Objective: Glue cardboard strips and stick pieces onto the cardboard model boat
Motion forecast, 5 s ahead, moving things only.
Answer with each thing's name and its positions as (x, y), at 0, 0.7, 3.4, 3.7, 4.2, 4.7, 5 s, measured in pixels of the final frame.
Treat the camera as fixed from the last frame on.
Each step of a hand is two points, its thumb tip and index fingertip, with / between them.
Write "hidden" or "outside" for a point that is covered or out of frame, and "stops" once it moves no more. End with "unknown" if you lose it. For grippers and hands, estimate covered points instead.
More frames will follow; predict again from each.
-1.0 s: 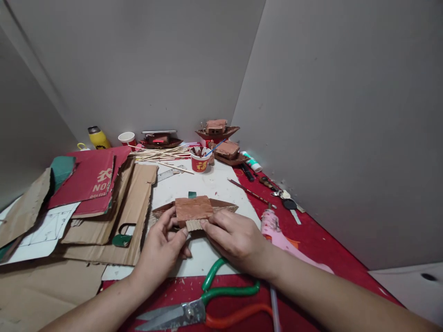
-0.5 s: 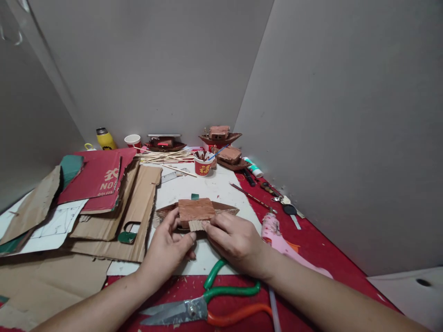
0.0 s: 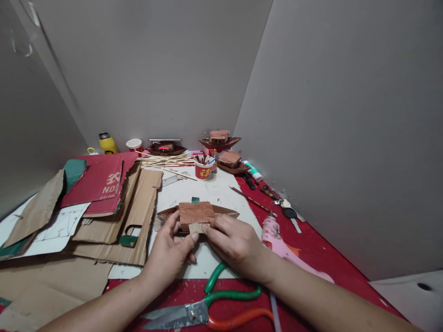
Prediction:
pink hot glue gun: (278, 243) (278, 243) (258, 221) (258, 221) (253, 220) stops
small corrugated cardboard strip: (199, 228) (197, 227) (199, 227) (200, 225) (202, 224) (202, 219) (201, 220)
left hand: (201, 231)/(190, 210) (201, 229)/(190, 208) (191, 229)/(178, 203) (189, 234)/(184, 206) (187, 231)/(200, 225) (189, 227)/(197, 223) (190, 228)/(195, 222)
right hand: (207, 234)/(204, 235) (208, 232)/(203, 230) (242, 230)/(268, 253) (241, 231)/(255, 250) (240, 230)/(237, 238) (242, 232)/(240, 241) (239, 234)/(253, 250)

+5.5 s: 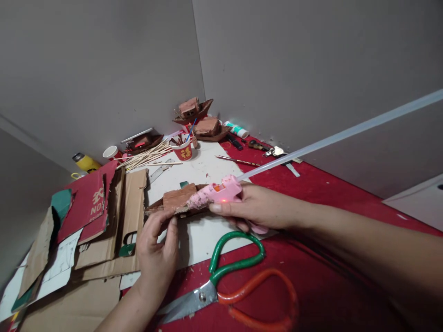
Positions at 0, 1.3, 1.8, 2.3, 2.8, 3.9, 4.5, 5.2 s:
brown cardboard model boat: (179, 198) (181, 200) (178, 203) (177, 206) (186, 207) (188, 206) (190, 206) (192, 208)
pink hot glue gun: (220, 192) (249, 189) (270, 194) (267, 195) (264, 196) stops
small corrugated cardboard strip: (181, 210) (185, 213) (180, 216) (183, 219) (196, 222) (193, 224) (193, 225) (196, 225)
left hand: (175, 221)/(176, 215) (174, 226)/(180, 217) (163, 218)/(154, 205) (171, 220)/(171, 208) (182, 224)/(182, 211) (186, 222)/(177, 200) (188, 224)/(179, 201) (190, 226)/(179, 200)
right hand: (207, 207)/(234, 223) (232, 205)/(221, 196) (271, 205)/(281, 200) (214, 210)/(217, 214) (195, 212)/(211, 217) (206, 227)/(195, 231) (204, 229)/(195, 231) (208, 228)/(200, 229)

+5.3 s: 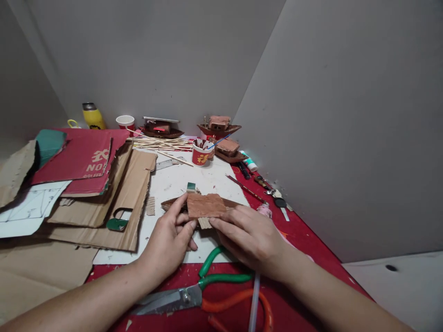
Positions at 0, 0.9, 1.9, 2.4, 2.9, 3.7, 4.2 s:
brown cardboard model boat: (206, 205) (204, 204) (204, 202) (202, 206) (202, 214) (206, 203) (211, 205)
left hand: (198, 220)/(188, 194) (206, 230)/(187, 192) (205, 223)/(185, 191) (207, 230)/(190, 194) (210, 245)/(194, 204) (209, 228)/(181, 190) (216, 230)/(186, 188)
right hand: (221, 230)/(212, 225) (219, 226)/(215, 228) (219, 222)/(213, 223) (221, 230)/(210, 229) (213, 235)/(207, 236) (223, 212)/(221, 218) (218, 214)/(231, 219)

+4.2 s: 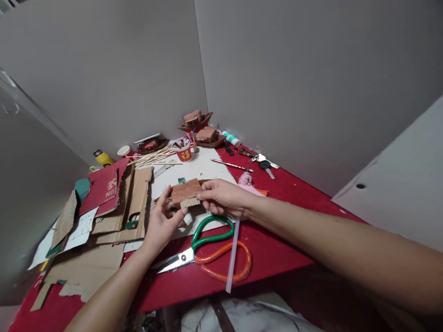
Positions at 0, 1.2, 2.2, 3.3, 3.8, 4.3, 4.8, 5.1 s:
brown cardboard model boat: (187, 192) (189, 205) (192, 195) (190, 195) (192, 193) (190, 199) (189, 202) (183, 207)
small corrugated cardboard strip: (190, 202) (181, 215) (177, 205) (175, 202) (175, 202) (175, 207) (173, 207) (165, 209)
left hand: (189, 207)/(170, 186) (174, 216)/(171, 188) (181, 210)/(178, 222) (178, 206)/(178, 217) (161, 197)/(168, 195) (164, 195)/(179, 193) stops
right hand: (196, 197)/(202, 197) (191, 186)/(185, 197) (188, 186)/(187, 176) (189, 185)/(185, 177) (191, 182)/(185, 177) (189, 183)/(183, 180) (190, 187)/(182, 183) (184, 194)/(179, 186)

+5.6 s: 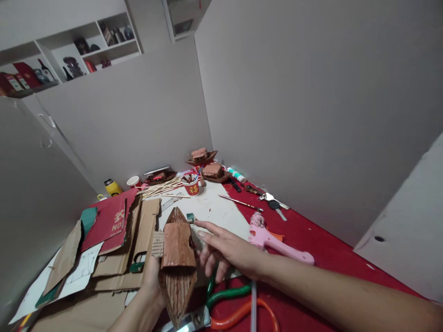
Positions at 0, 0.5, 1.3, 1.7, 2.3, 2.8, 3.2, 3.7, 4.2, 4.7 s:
brown cardboard model boat: (178, 247) (172, 241) (182, 260) (193, 283) (189, 303) (189, 303) (190, 296) (194, 313) (193, 317) (196, 322)
small corrugated cardboard strip: (158, 243) (152, 240) (170, 250) (181, 261) (181, 272) (180, 272) (182, 268) (190, 274) (199, 281) (201, 284)
left hand: (173, 239)/(188, 236) (167, 238)/(177, 230) (170, 234)/(191, 239) (180, 248)/(189, 248) (190, 251)/(211, 270) (190, 253)/(209, 271) (190, 252)/(209, 266) (197, 264)/(217, 267) (204, 276)/(216, 257) (206, 273)/(215, 253)
right hand: (196, 232)/(192, 224) (199, 227)/(208, 239) (208, 231)/(206, 231) (210, 269)/(185, 242) (204, 317)/(175, 273) (203, 321)/(175, 274) (204, 293)/(177, 256) (201, 297)/(182, 278) (202, 301)/(200, 297) (200, 299)/(205, 305)

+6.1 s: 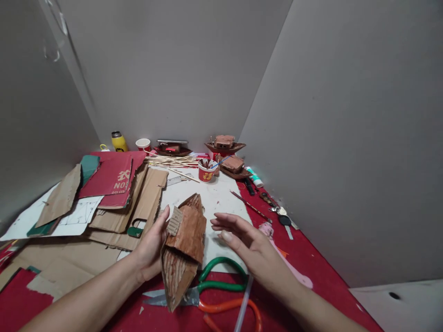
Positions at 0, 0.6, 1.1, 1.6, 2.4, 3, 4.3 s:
brown cardboard model boat: (187, 235) (191, 250) (196, 264) (199, 268) (206, 255) stops
small corrugated cardboard strip: (175, 221) (188, 241) (201, 261) (201, 266) (199, 254) (202, 253) (200, 235)
right hand: (222, 231)/(215, 218) (219, 235)/(214, 219) (216, 245)/(206, 230) (215, 252)/(217, 258) (213, 245)/(213, 255) (212, 244)/(213, 257) (212, 237)/(209, 242)

